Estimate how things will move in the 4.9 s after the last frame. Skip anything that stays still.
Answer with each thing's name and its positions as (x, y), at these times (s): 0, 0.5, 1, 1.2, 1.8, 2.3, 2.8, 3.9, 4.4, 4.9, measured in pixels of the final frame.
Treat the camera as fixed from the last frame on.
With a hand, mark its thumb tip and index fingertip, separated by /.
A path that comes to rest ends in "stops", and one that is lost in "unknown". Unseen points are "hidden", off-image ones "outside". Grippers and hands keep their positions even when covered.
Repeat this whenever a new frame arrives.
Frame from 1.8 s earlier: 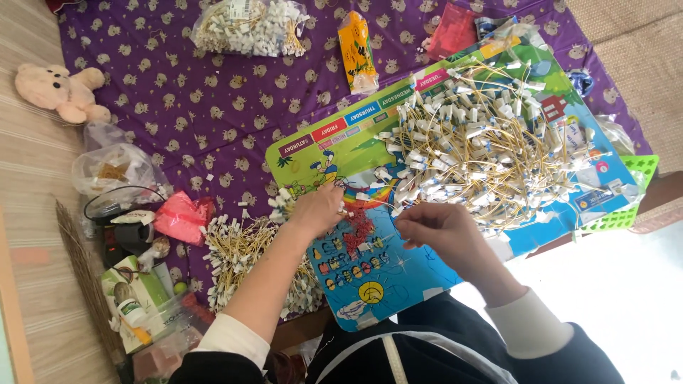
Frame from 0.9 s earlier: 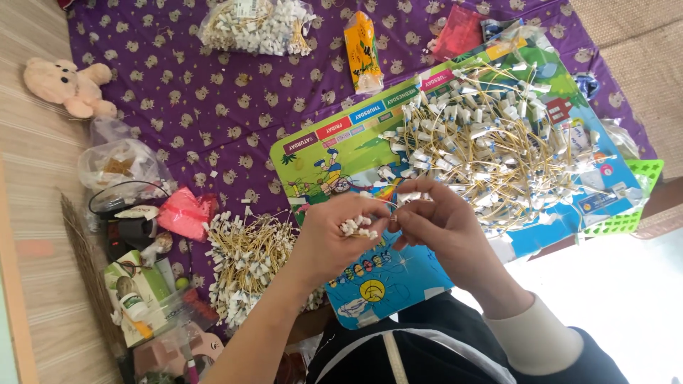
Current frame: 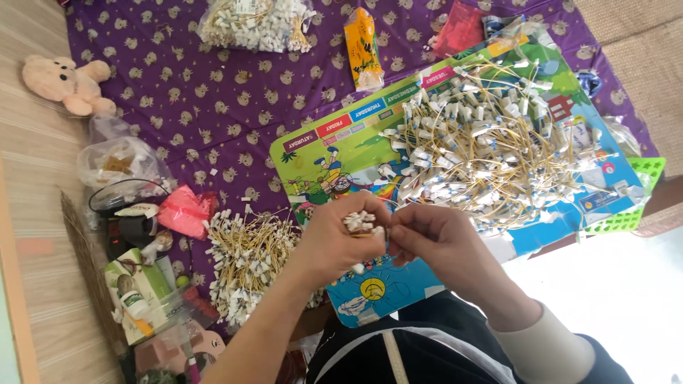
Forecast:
bundle of yellow wires with white connectors: (359, 228) (309, 241) (277, 222) (326, 209) (326, 198) (343, 226) (358, 236) (354, 249) (360, 231) (341, 240)
left hand: (382, 242)/(390, 224) (267, 208)/(293, 203) (271, 199)/(291, 181) (329, 211)/(334, 217) (343, 197)/(338, 194) (373, 205)/(381, 198) (383, 228)/(389, 219) (382, 232)/(388, 225) (383, 238)/(386, 225) (340, 173)/(351, 170)
right hand: (389, 232)/(383, 238) (504, 167)/(502, 155) (499, 180)/(495, 168) (450, 215)/(446, 206) (396, 213)/(389, 212) (381, 208)/(377, 214) (392, 226)/(385, 228) (391, 228)/(383, 231) (389, 231)/(382, 232) (335, 275)/(336, 263)

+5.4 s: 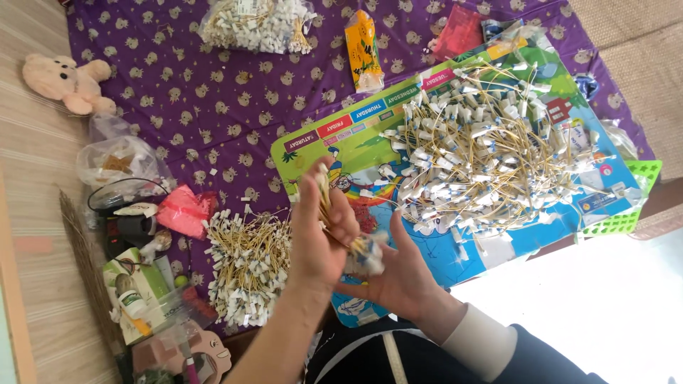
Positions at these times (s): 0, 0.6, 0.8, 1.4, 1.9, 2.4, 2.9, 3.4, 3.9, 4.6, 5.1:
bundle of yellow wires with white connectors: (341, 226) (261, 223) (245, 234) hidden hidden hidden hidden hidden hidden hidden hidden
large heap of yellow wires with white connectors: (486, 149) (486, 149) (486, 149) (486, 149) (483, 147) (484, 155) (485, 160) (498, 157) (481, 166) (463, 167) (463, 167)
left hand: (306, 181)/(336, 163) (268, 200)/(245, 210) (256, 237)/(208, 244) (277, 211)/(247, 202) (294, 221)/(265, 209) (428, 187)/(416, 173) (453, 183)/(421, 156) (435, 182)/(412, 163) (399, 213)/(398, 202) (330, 209)/(333, 214) (346, 204)/(346, 207)
right hand: (398, 212)/(345, 235) (411, 226)/(392, 228) (464, 216)/(462, 211) (585, 129)/(613, 128) (479, 99)/(507, 40) (497, 153)/(489, 75) (490, 137)/(474, 103) (500, 135)/(472, 112) (448, 177)/(447, 166) (525, 97)/(530, 86) (545, 169)/(533, 168)

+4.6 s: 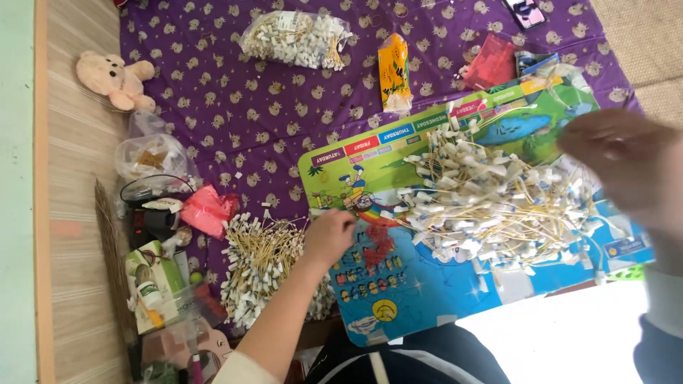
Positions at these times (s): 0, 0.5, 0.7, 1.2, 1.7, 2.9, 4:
large heap of yellow wires with white connectors: (493, 201) (493, 201) (493, 201) (522, 190) stops
left hand: (352, 225)/(354, 230) (369, 223)/(369, 226) (429, 254)/(422, 216) (484, 248)/(490, 206) (394, 201)/(392, 197) (450, 279)/(453, 275) (447, 277)/(456, 275)
right hand: (563, 142)/(568, 132) (578, 215)/(566, 213) (553, 254)/(545, 245) (575, 228)/(573, 229) (552, 255)/(544, 253) (454, 269)/(446, 252) (460, 279)/(448, 280)

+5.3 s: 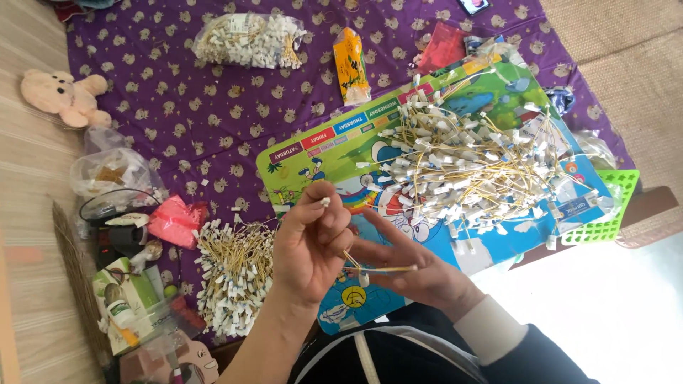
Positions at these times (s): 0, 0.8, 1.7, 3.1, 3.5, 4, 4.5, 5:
small bunch of yellow connector wires: (341, 243) (296, 225) (310, 229) (353, 226) (359, 221) (358, 218) (318, 202) (336, 194)
yellow wire with white connectors: (386, 269) (352, 270) (370, 261) (382, 251) (378, 248) (382, 254) (403, 209) (408, 209)
left hand: (324, 205)/(329, 192) (254, 188)/(250, 185) (295, 190)/(296, 177) (352, 203)/(366, 189) (351, 192)/(359, 176) (362, 190)/(363, 178) (339, 198)/(342, 197) (341, 191)/(342, 194)
right hand: (393, 283)/(359, 212) (371, 277)/(349, 273) (401, 268)/(374, 252) (374, 227)/(363, 233) (381, 218)/(375, 221) (372, 237)/(367, 241) (408, 199)/(400, 188) (406, 215)/(403, 207)

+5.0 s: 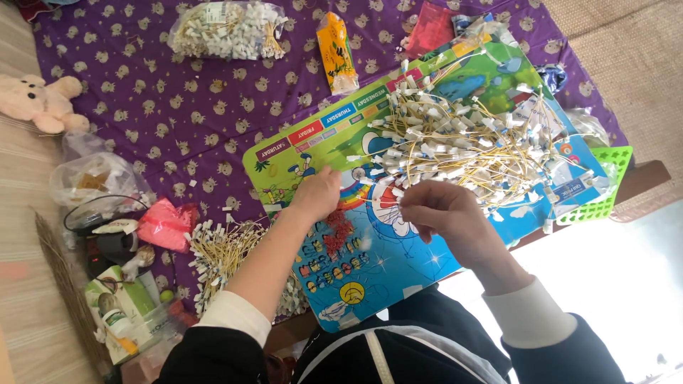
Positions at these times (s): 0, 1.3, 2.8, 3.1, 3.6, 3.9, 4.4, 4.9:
small bunch of yellow connector wires: (329, 190) (337, 246) (309, 201) (320, 198) (344, 226) (347, 229) (346, 244) (339, 246)
yellow wire with white connectors: (403, 205) (375, 239) hidden hidden hidden hidden hidden hidden
yellow wire with white connectors: hidden hidden hidden (505, 150) (380, 214) (381, 221) (379, 232) (380, 245)
left hand: (333, 187)/(334, 189) (365, 238)/(374, 236) (328, 197)/(320, 207) (335, 195)/(329, 197) (373, 212)/(375, 206) (377, 218)/(381, 212) (370, 235)/(378, 227) (371, 240)/(378, 240)
right hand: (401, 212)/(398, 203) (378, 238)/(369, 237) (470, 126)/(473, 130) (511, 140)/(508, 127) (382, 206)/(374, 208) (382, 209)/(375, 213) (386, 235)/(381, 223) (389, 243)/(374, 249)

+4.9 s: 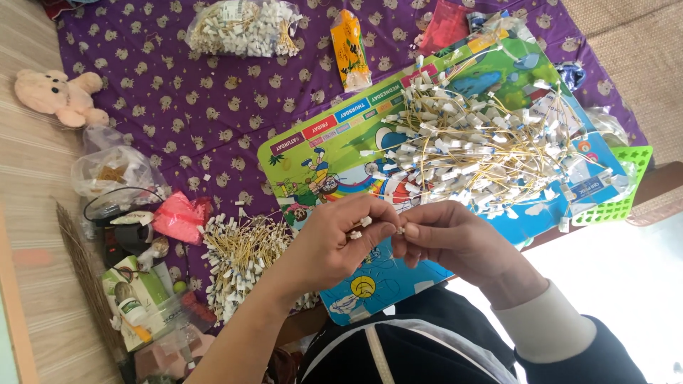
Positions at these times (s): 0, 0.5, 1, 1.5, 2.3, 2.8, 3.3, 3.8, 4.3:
small bunch of yellow connector wires: (359, 229) (366, 244) (367, 251) (352, 233) (367, 254) (389, 271) (447, 268) (410, 274) (399, 287)
yellow wire with white connectors: (398, 231) (405, 231) (407, 232) (398, 224) (380, 276) (393, 268) (459, 277) (451, 251) (432, 243)
left hand: (391, 224)/(397, 225) (392, 230)/(404, 220) (387, 235)/(402, 222) (390, 224)/(394, 223) (410, 223)/(413, 234) (418, 215)/(425, 210) (489, 222)/(493, 227) (443, 270)/(447, 262) (419, 250)/(435, 244)
right hand: (406, 231)/(390, 237) (413, 227)/(400, 237) (421, 230)/(401, 236) (425, 226)/(410, 213) (431, 223)/(420, 218) (448, 220)/(441, 207) (512, 224)/(505, 220) (464, 242)/(440, 248) (438, 239)/(427, 246)

